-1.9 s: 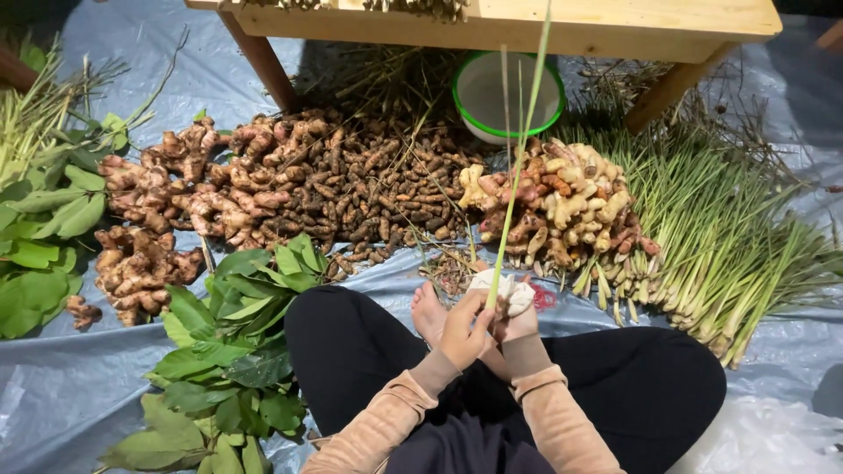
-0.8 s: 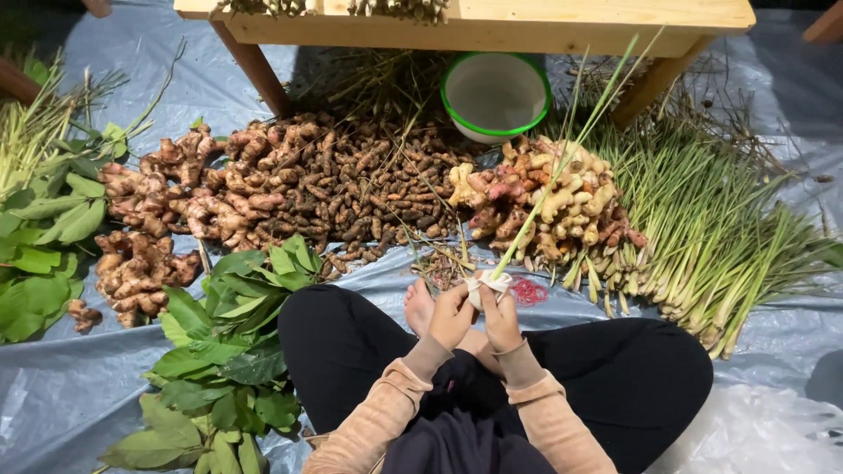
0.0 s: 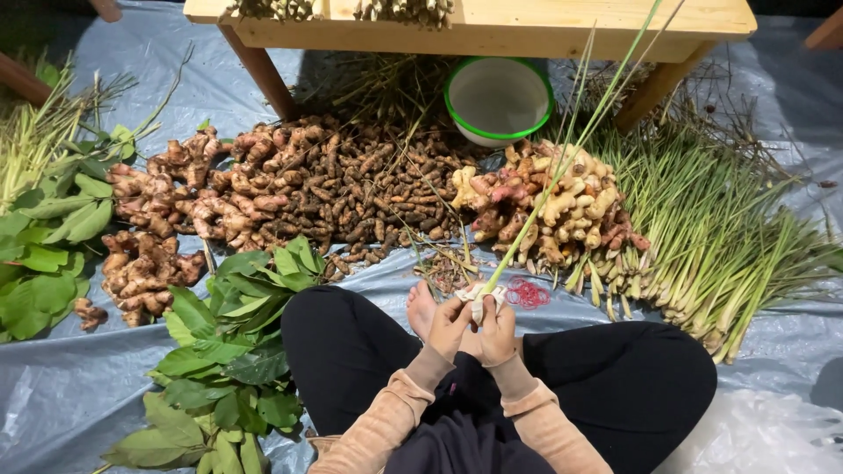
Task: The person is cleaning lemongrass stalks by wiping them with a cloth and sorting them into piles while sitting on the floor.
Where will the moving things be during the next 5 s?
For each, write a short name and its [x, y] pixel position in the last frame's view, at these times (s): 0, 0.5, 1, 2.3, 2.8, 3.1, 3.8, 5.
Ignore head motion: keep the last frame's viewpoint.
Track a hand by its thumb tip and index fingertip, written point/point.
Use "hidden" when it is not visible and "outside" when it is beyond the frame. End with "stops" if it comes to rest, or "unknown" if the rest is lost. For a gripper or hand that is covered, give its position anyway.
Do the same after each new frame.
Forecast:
long leafy lemongrass stalk: [560, 169] [560, 182] [590, 155] [637, 204] [649, 233] [637, 244] [531, 224] [618, 229]
white wiping cloth: [481, 299] [489, 294] [529, 257] [587, 244] [631, 241] [641, 240] [691, 244] [581, 248]
left hand: [474, 302]/[481, 312] [477, 308]/[480, 326] [508, 290]/[518, 287] [526, 303]/[523, 304] [510, 317]/[509, 315] [490, 319]/[494, 316] [432, 303]/[433, 305] [520, 305]/[520, 304]
right hand: [490, 286]/[470, 308] [498, 278]/[482, 291] [535, 244]/[521, 269] [599, 239]/[585, 244] [651, 235]/[640, 229] [661, 235]/[648, 230] [722, 243]/[708, 231] [594, 241]/[579, 240]

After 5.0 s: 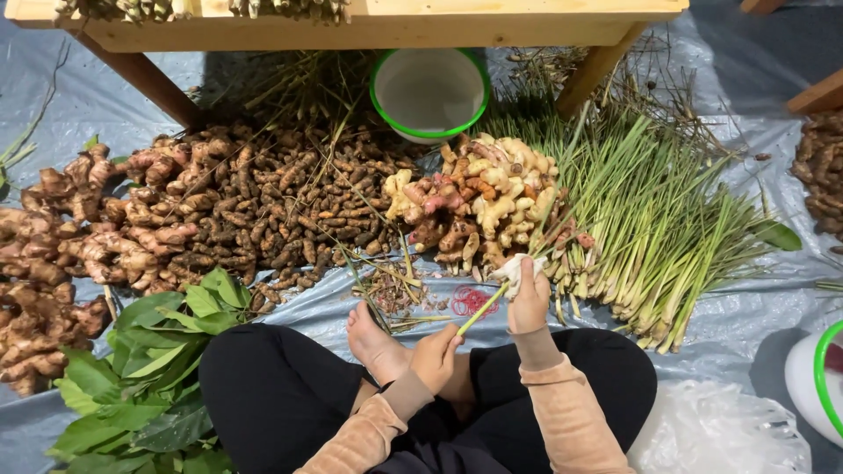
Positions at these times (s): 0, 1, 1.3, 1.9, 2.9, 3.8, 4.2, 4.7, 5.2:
long leafy lemongrass stalk: [553, 250] [572, 292] [540, 312] [509, 231] [566, 208] [511, 171] [468, 182] [307, 146] outside
white wiping cloth: [518, 271] [611, 267] [623, 272] [626, 272] [507, 288] [459, 317] [431, 336] [402, 338] [343, 356]
left hand: [457, 341]/[457, 340] [430, 373]/[434, 370] [399, 383]/[402, 375] [404, 356]/[405, 351] [469, 336]/[463, 346] [448, 329]/[452, 349] [419, 352]/[420, 341] [335, 331]/[337, 329] [132, 101]/[141, 106]
right hand: [530, 264]/[515, 262] [635, 260]/[620, 255] [651, 266]/[633, 260] [660, 283]/[639, 254] [516, 273]/[504, 284] [464, 314]/[450, 334] [432, 338]/[428, 331] [405, 348]/[406, 329] [352, 352]/[341, 325]

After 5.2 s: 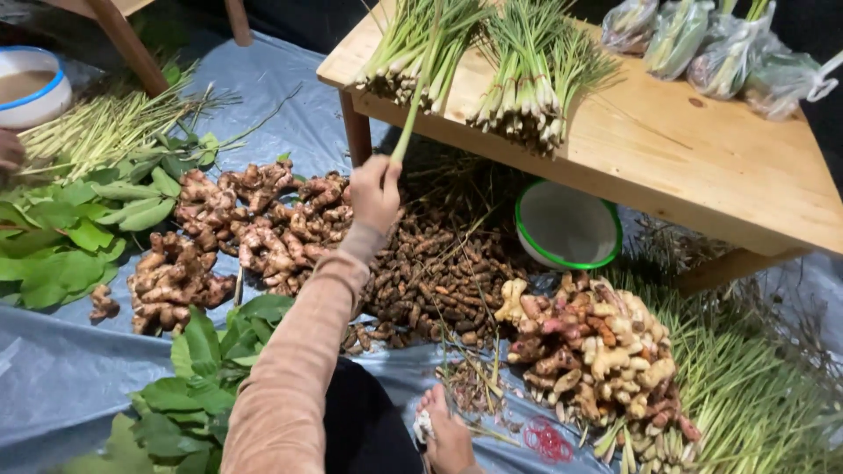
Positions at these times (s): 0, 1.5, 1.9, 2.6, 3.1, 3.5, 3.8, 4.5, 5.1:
short trimmed lemongrass stalk: hidden hidden hidden hidden hidden hidden outside [583, 353] [564, 322]
white wiping cloth: [423, 427] [434, 413] [579, 405] outside outside outside outside [519, 421] [499, 411]
left hand: [396, 166]/[398, 170] [430, 335]/[447, 354] [421, 344]/[435, 361] [490, 421]/[484, 441] [494, 415]/[488, 442] [499, 413]/[495, 440] [486, 417]/[485, 437] [500, 434]/[512, 434] [488, 422]/[494, 426]
right hand: [431, 427]/[431, 395] [439, 420]/[442, 392] [609, 414]/[594, 410] outside outside outside outside [514, 424]/[516, 423] [519, 419]/[503, 403]

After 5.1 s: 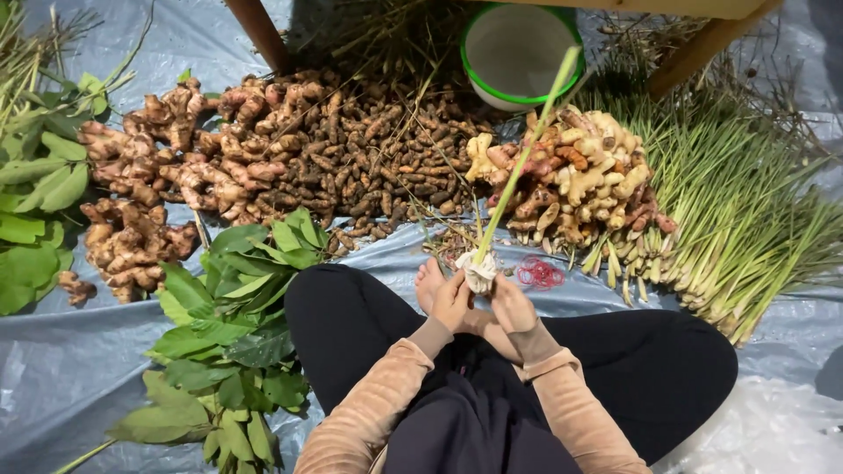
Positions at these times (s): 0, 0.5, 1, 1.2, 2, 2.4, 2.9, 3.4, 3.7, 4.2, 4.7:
short trimmed lemongrass stalk: [520, 165] [537, 192] [581, 228] [601, 252] [606, 201] [628, 191] [598, 212] [626, 221] [584, 217] [605, 210] [610, 222]
white wiping cloth: [477, 270] [484, 273] [542, 266] [592, 263] [523, 279] [521, 285] [510, 297] [538, 290] [502, 290] [502, 291] [528, 293]
left hand: [470, 283]/[476, 285] [477, 295]/[476, 308] [490, 321]/[492, 335] [496, 335]/[496, 350] [505, 301]/[510, 322] [504, 296]/[508, 319] [495, 303]/[499, 327] [501, 310]/[507, 334] [490, 305]/[497, 329] [487, 303]/[496, 321] [490, 310]/[496, 331]
right hand: [498, 271]/[480, 262] [490, 273]/[480, 274] [555, 252]/[537, 263] [601, 248]/[589, 256] [530, 280]/[515, 279] [526, 282]/[507, 293] [517, 286]/[496, 297] [534, 287]/[515, 296] [492, 300]/[489, 302] [497, 300]/[494, 302] [519, 291]/[512, 295]

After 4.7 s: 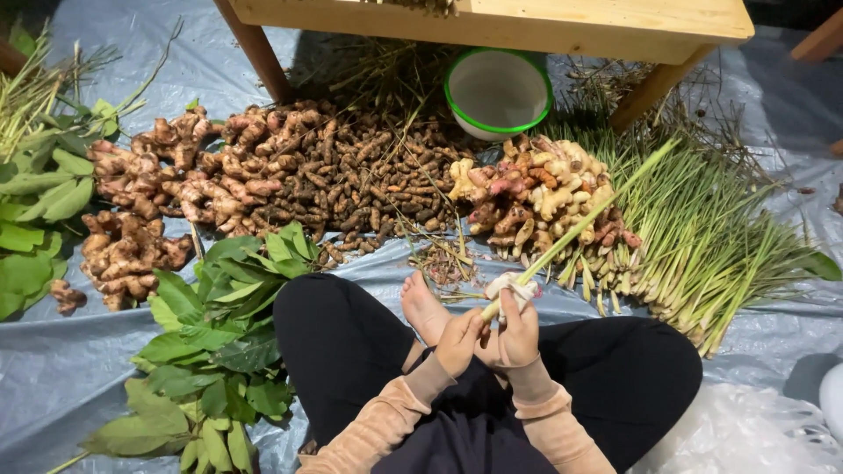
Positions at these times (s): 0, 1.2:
short trimmed lemongrass stalk: [580, 226] [558, 248]
white wiping cloth: [511, 290] [489, 345]
left hand: [477, 308]/[482, 329] [479, 374]/[493, 376]
right hand: [502, 288]/[496, 292] [486, 368]/[479, 356]

